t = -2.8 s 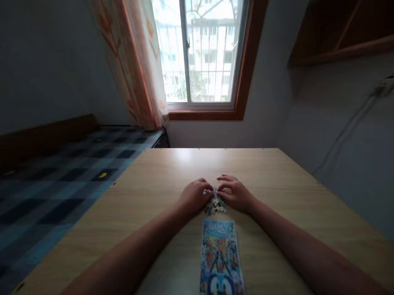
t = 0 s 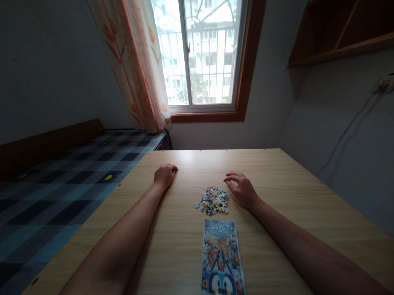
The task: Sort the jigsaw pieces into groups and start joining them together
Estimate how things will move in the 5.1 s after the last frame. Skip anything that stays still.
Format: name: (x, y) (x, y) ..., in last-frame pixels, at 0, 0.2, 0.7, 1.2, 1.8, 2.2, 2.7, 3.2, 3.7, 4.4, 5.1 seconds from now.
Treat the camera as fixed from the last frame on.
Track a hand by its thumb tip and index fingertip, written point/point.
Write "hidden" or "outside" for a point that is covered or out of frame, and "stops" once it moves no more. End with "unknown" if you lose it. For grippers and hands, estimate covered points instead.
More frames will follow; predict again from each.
pale blue jigsaw piece: (177, 170) (177, 169) (178, 167) (178, 166) (178, 166) hidden hidden hidden hidden (176, 167) (174, 162)
light blue jigsaw piece: (197, 205) (197, 205) (197, 205) (197, 206) (190, 187) (186, 178) (185, 178) (185, 174) (185, 171) (184, 168) (183, 167)
left hand: (176, 169)/(178, 171) (176, 167)/(178, 168) (173, 169)/(177, 165) (194, 202)/(196, 200) (191, 195)/(182, 198) (181, 165)/(179, 171) (180, 176)/(186, 177) (184, 174)/(186, 174) (183, 173)/(187, 173) (175, 169)/(176, 164) (174, 164)/(176, 163)
right hand: (227, 181)/(224, 182) (228, 180)/(225, 182) (229, 180)/(226, 181) (230, 180)/(226, 180) (229, 181)/(226, 181) (229, 181)/(226, 182) (229, 181)/(225, 182) (229, 181)/(225, 183) (228, 182)/(225, 183) (215, 175)/(211, 173) (184, 166)/(180, 165)

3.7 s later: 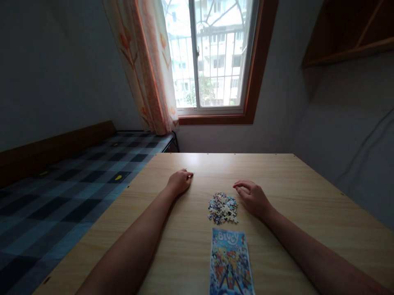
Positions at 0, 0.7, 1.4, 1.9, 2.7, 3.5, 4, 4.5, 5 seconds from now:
light blue jigsaw piece: (192, 174) (191, 170) (190, 170) (191, 172) (187, 165) stops
left hand: (190, 176)/(194, 176) (182, 172)/(183, 167) (181, 167)/(183, 165) (182, 167)/(185, 166) (183, 166)/(185, 166) (182, 167)/(184, 166) (178, 168)/(179, 161) (186, 162)/(186, 163) (215, 191)/(204, 190)
right hand: (237, 188)/(233, 189) (222, 180)/(218, 177) (191, 169)/(187, 168) (192, 168)/(192, 172) (189, 166)/(187, 165) (189, 167)/(187, 165) (198, 159)/(198, 151) (216, 172)/(214, 166) (224, 194)/(223, 190)

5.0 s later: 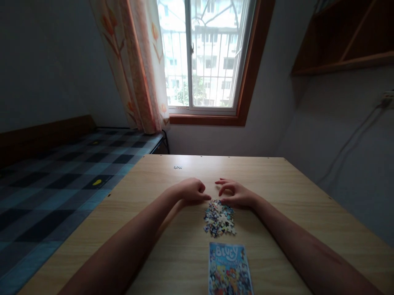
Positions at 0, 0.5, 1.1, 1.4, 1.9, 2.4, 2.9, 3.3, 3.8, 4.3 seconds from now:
blue patterned jigsaw piece: (216, 202) (218, 201) (220, 196) (219, 197) (190, 179) (168, 173) (170, 168) stops
left hand: (211, 199)/(198, 198) (211, 201)/(198, 198) (209, 195)/(201, 196) (214, 196)/(222, 198) (191, 178)/(192, 180) (166, 173)/(168, 174) (169, 170)/(171, 170) (171, 170)/(173, 170) (172, 170)/(174, 170) (174, 170)/(175, 166)
right hand: (221, 203)/(219, 197) (221, 205)/(217, 200) (223, 187)/(218, 179) (228, 183)/(222, 177) (228, 184)/(221, 183) (227, 185)/(221, 184) stops

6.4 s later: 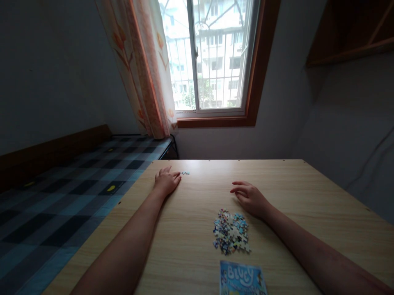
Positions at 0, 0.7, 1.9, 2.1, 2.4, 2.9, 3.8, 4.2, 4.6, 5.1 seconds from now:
left hand: (180, 177)/(179, 173) (180, 177)/(179, 173) (185, 179)/(184, 174) (185, 179)/(184, 174) (185, 179)/(184, 174) (184, 177)/(183, 171) (217, 220)/(207, 214) (210, 212)/(204, 210) (215, 209)/(206, 210) (217, 231)/(208, 219)
right hand: (238, 194)/(231, 194) (237, 194)/(231, 194) (238, 194)/(230, 194) (238, 194)/(230, 194) (238, 193)/(231, 194) (238, 194)/(231, 194) (228, 213)/(223, 213) (230, 206)/(224, 205) (229, 208)/(225, 210) (229, 219)/(225, 212)

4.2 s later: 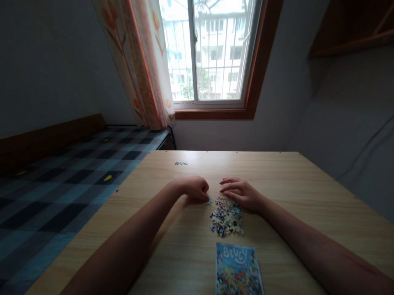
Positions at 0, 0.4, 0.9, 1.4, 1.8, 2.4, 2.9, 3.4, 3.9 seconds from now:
blue and white jigsaw piece: hidden hidden hidden (223, 204) (230, 183) (222, 188) (215, 185) (198, 173) (196, 170)
left hand: (207, 200)/(200, 198) (211, 197)/(202, 198) (213, 216)/(204, 206) (211, 215)/(204, 205) (210, 202)/(205, 199) (215, 183)/(217, 183) (213, 184)/(212, 188) (193, 176)/(196, 174) (197, 174)/(195, 176)
right hand: (226, 194)/(220, 194) (225, 196)/(221, 198) (225, 206)/(221, 199) (227, 209)/(223, 204) (230, 183)/(231, 184) (233, 184)/(228, 184) stops

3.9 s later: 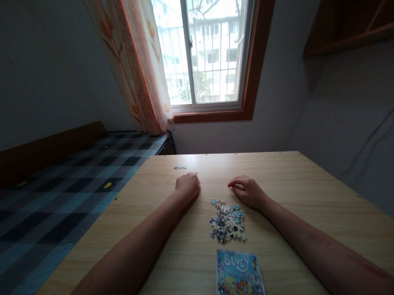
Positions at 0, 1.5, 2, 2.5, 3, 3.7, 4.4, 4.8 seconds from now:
blue and white jigsaw piece: (196, 174) (189, 167) stops
left hand: (197, 179)/(195, 180) (194, 173)/(190, 170) (195, 173)/(189, 171) (205, 176)/(201, 180) (214, 201)/(203, 196) (216, 194)/(204, 196) (218, 203)/(206, 197) (217, 201)/(206, 196)
right hand: (234, 187)/(228, 189) (232, 188)/(227, 190) (231, 188)/(227, 190) (230, 193)/(225, 194) (226, 202)/(221, 202) (226, 197)/(220, 196) (225, 212)/(223, 206) (226, 206)/(226, 205)

